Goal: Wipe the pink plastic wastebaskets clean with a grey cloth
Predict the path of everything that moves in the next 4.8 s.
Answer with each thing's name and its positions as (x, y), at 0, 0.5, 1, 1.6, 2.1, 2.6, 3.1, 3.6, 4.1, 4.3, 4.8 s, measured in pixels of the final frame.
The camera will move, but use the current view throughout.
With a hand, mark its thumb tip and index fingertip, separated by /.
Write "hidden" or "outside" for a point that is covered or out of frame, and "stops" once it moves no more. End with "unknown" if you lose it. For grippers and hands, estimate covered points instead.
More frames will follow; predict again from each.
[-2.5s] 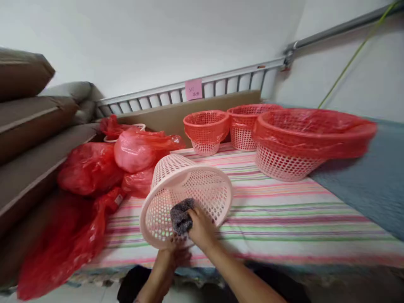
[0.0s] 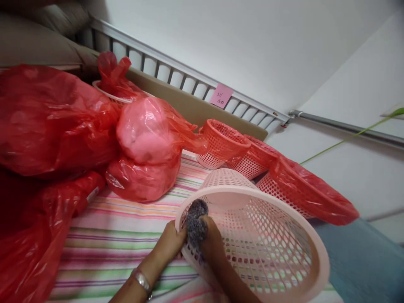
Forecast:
pale pink plastic wastebasket: (246, 236) (256, 240) (252, 240) (256, 238) (253, 242) (255, 239) (254, 237) (261, 240) (264, 239) (262, 240) (253, 233)
grey cloth: (196, 222) (214, 213) (202, 234) (213, 216) (201, 238) (213, 212) (208, 218) (210, 225) (213, 224) (208, 223) (206, 217)
left hand: (193, 224)/(195, 231) (199, 232)/(201, 231) (195, 228)/(199, 227) (198, 231)/(203, 232) (193, 227)/(198, 222) (197, 230)/(201, 229) (194, 231)/(199, 225) (201, 241)/(203, 249) (201, 244)/(208, 239) (200, 242)/(206, 243) (199, 240)/(199, 252)
right hand: (198, 228)/(196, 221) (215, 213)/(218, 204) (197, 243)/(198, 227) (214, 213)/(218, 206) (191, 244)/(195, 228) (214, 212)/(217, 206) (207, 221)/(207, 214) (212, 228)/(210, 220) (214, 212)/(215, 210) (203, 214)/(207, 206) (205, 218)/(206, 208)

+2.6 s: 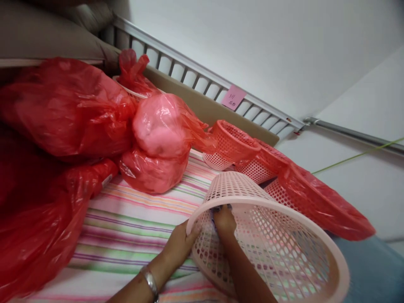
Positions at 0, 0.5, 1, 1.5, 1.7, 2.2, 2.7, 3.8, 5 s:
pale pink plastic wastebasket: (260, 238) (259, 236) (265, 241) (269, 240) (267, 240) (258, 233) (262, 235) (257, 230) (254, 226)
grey cloth: (217, 211) (212, 215) (213, 223) (216, 223) (212, 220) (210, 215) hidden (215, 215) (211, 219)
left hand: (202, 224)/(205, 224) (199, 225)/(204, 220) (205, 235)/(206, 244) (205, 238)/(212, 234) (205, 235)/(210, 238) (203, 234)/(202, 246) (204, 234)/(207, 239) (200, 235)/(203, 239) (201, 233)/(201, 233)
right hand: (218, 211)/(221, 206) (211, 219)/(211, 211) (215, 225)/(213, 218) (218, 211)/(219, 209) (207, 211)/(212, 204) (209, 215)/(210, 206) unknown

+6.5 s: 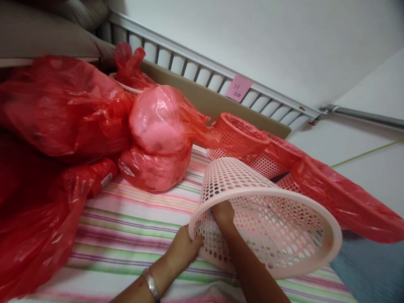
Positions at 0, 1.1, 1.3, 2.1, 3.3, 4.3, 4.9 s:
pale pink plastic wastebasket: (258, 219) (249, 213) (244, 208) (241, 202) (241, 199) (238, 199) (242, 203)
grey cloth: (211, 213) (201, 213) (201, 205) (196, 209) hidden (197, 207) (204, 212)
left hand: (203, 235)/(207, 237) (197, 224)/(199, 228) (194, 223)/(197, 225) (197, 226)/(197, 225) (197, 230)/(201, 227) (195, 228)/(198, 225) (197, 235)/(202, 226)
right hand: (211, 198)/(214, 195) (197, 214)/(201, 208) (199, 202)/(202, 195) (194, 197)/(195, 187) unknown

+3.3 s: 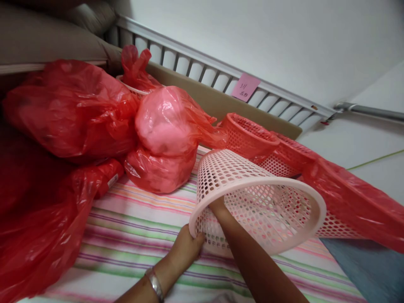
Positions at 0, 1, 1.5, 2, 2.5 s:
pale pink plastic wastebasket: (249, 203) (246, 203) (251, 207) (254, 208) (257, 209)
grey cloth: hidden (202, 210) (210, 215) (212, 214) (215, 214)

